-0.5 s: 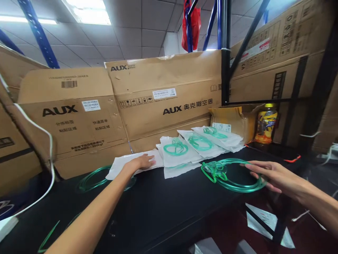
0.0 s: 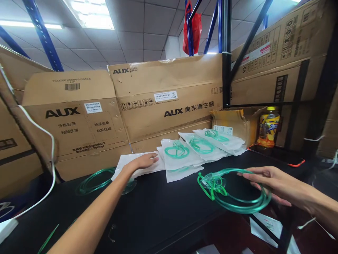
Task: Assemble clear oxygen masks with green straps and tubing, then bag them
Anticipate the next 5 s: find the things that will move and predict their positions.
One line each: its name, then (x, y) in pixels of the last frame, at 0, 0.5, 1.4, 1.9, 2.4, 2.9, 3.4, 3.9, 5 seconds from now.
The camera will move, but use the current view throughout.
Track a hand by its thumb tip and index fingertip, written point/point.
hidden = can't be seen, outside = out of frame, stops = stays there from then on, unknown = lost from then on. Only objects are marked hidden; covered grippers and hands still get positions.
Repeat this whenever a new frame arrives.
clear oxygen mask: (205, 185) (192, 199) (154, 205) (150, 211) (148, 212) (153, 204) (150, 209) (138, 193) (135, 201)
coiled green tubing: (233, 191) (220, 206) (174, 215) (171, 217) (170, 219) (171, 217) (173, 210) (171, 212) (188, 221)
green elastic strap: (204, 189) (191, 205) (153, 212) (151, 218) (147, 219) (151, 217) (150, 228) (143, 205) hidden
left hand: (158, 160)/(157, 156) (136, 169)/(135, 165) (123, 192)/(124, 191) (119, 189)/(123, 178) unknown

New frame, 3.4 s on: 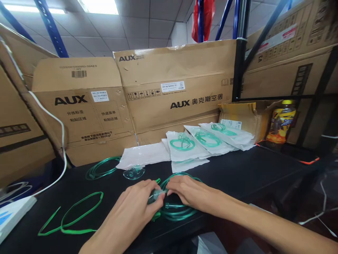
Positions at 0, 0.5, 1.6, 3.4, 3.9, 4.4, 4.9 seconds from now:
clear oxygen mask: (157, 195) (146, 180) (144, 186) (144, 186) (144, 186) (144, 187) (153, 185)
coiled green tubing: (181, 197) (179, 198) (196, 207) (102, 168) (101, 168) (92, 175) (92, 175)
green elastic strap: (157, 212) (151, 190) hidden (154, 187) (154, 187) (151, 191) (156, 199)
left hand: (160, 192)/(158, 194) (153, 168)/(155, 174) (191, 182)/(190, 177) (92, 157)/(89, 159) (108, 178)/(105, 177) (141, 191)/(142, 184) (152, 172)/(157, 170)
right hand: (178, 189)/(171, 194) (174, 187)/(168, 179) (201, 180)/(202, 179) (152, 142)/(148, 147) (150, 148)/(148, 152) (154, 178)/(151, 179) (155, 176)/(152, 176)

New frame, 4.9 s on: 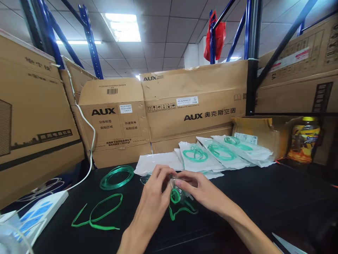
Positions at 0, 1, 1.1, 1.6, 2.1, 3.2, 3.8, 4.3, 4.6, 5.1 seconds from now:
clear oxygen mask: (177, 189) (188, 185) (190, 185) (193, 183) (190, 185) (203, 177) (207, 166) (190, 195) (184, 203) (186, 202)
green elastic strap: (178, 202) (184, 196) (184, 196) (186, 195) (183, 198) (184, 194) (182, 204) (176, 201) (176, 201) (178, 200)
left hand: (172, 179)/(176, 177) (176, 191)/(178, 198) (173, 191)/(176, 199) (180, 195)/(182, 192) (182, 191)/(188, 191) (186, 196)/(187, 202) (185, 196)/(187, 199) (171, 207)/(171, 192) (179, 209)/(179, 197) (182, 211)/(181, 214)
right hand: (176, 182)/(171, 183) (183, 186)/(183, 181) (185, 186)/(184, 182) (190, 184)/(189, 179) (185, 185)/(186, 181) (195, 174)/(195, 171) (200, 163)/(201, 161) (185, 193)/(188, 192) (180, 202)/(182, 201) (181, 201)/(183, 199)

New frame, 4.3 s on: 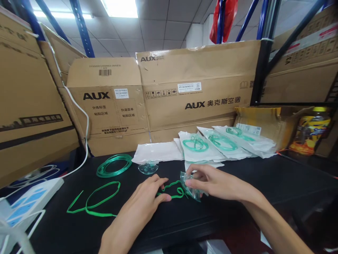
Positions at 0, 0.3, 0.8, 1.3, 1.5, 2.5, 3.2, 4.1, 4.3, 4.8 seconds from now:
clear oxygen mask: (191, 186) (185, 193) (187, 192) (197, 177) (198, 175) (173, 176) (175, 172) (177, 174) (177, 175) (177, 180)
green elastic strap: (174, 190) (175, 190) (177, 189) (181, 187) (153, 166) (100, 193) stops
small metal nose clip: hidden hidden hidden hidden hidden (168, 169) (170, 174) (175, 169) (174, 170) (174, 172)
left hand: (169, 195)/(170, 181) (178, 198)/(177, 185) (181, 200)/(179, 202) (178, 188)/(181, 192) (151, 171)/(153, 173) (170, 171)/(173, 179) (168, 174)/(173, 171) (174, 175)/(173, 175) (174, 175)/(173, 177) (174, 176)/(174, 179)
right hand: (185, 183)/(187, 181) (179, 192)/(181, 190) (180, 191)/(182, 188) (194, 170)/(191, 168) (196, 168)/(194, 166) (173, 173)/(168, 171) (174, 175)/(170, 163) (175, 170)/(171, 160) (175, 171)/(170, 161) (176, 175)/(168, 165)

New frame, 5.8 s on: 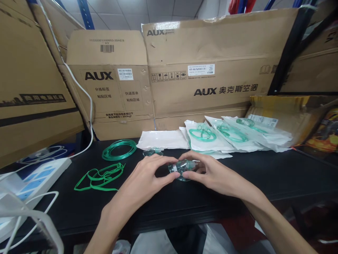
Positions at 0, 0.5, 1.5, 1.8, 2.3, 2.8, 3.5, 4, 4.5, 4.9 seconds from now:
clear oxygen mask: (153, 152) (153, 152) (153, 152) (153, 152) (152, 155) (152, 156) (143, 154) stops
clear oxygen mask: (184, 169) (184, 170) (183, 170) (176, 159) (154, 151) (153, 153) (144, 152) stops
small metal nose clip: (175, 169) (173, 168) (139, 186) stops
left hand: (178, 174)/(179, 163) (177, 174)/(178, 164) (140, 194)/(144, 184) (139, 181)/(143, 171) (146, 155)/(146, 151) (147, 153)/(146, 151) (137, 152)/(135, 150) (169, 174)/(167, 173) (207, 186)/(206, 189) (208, 188)/(207, 189)
right hand: (185, 174)/(179, 163) (183, 172)/(180, 164) (184, 172)/(180, 163) (175, 161)/(176, 156) (160, 149)/(158, 145) (159, 151)/(153, 148) (148, 151)/(145, 147) (218, 150)/(217, 156) (218, 142)/(217, 144) (216, 143)/(215, 146)

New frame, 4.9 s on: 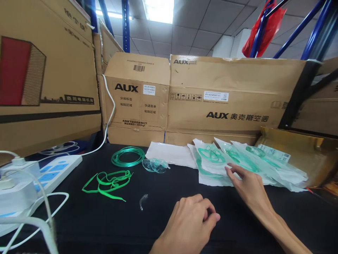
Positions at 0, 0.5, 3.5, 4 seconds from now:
white packaging bag: (213, 177) (209, 174) hidden (174, 154)
white bag containing green oxygen mask: (212, 157) (212, 155) (220, 166) (220, 166)
oxygen mask with green strap and tubing: (210, 171) (207, 168) (213, 209) (209, 205)
right hand: (227, 168)/(225, 171) (215, 165)/(212, 155) (246, 215)/(232, 209) (241, 205)/(229, 199)

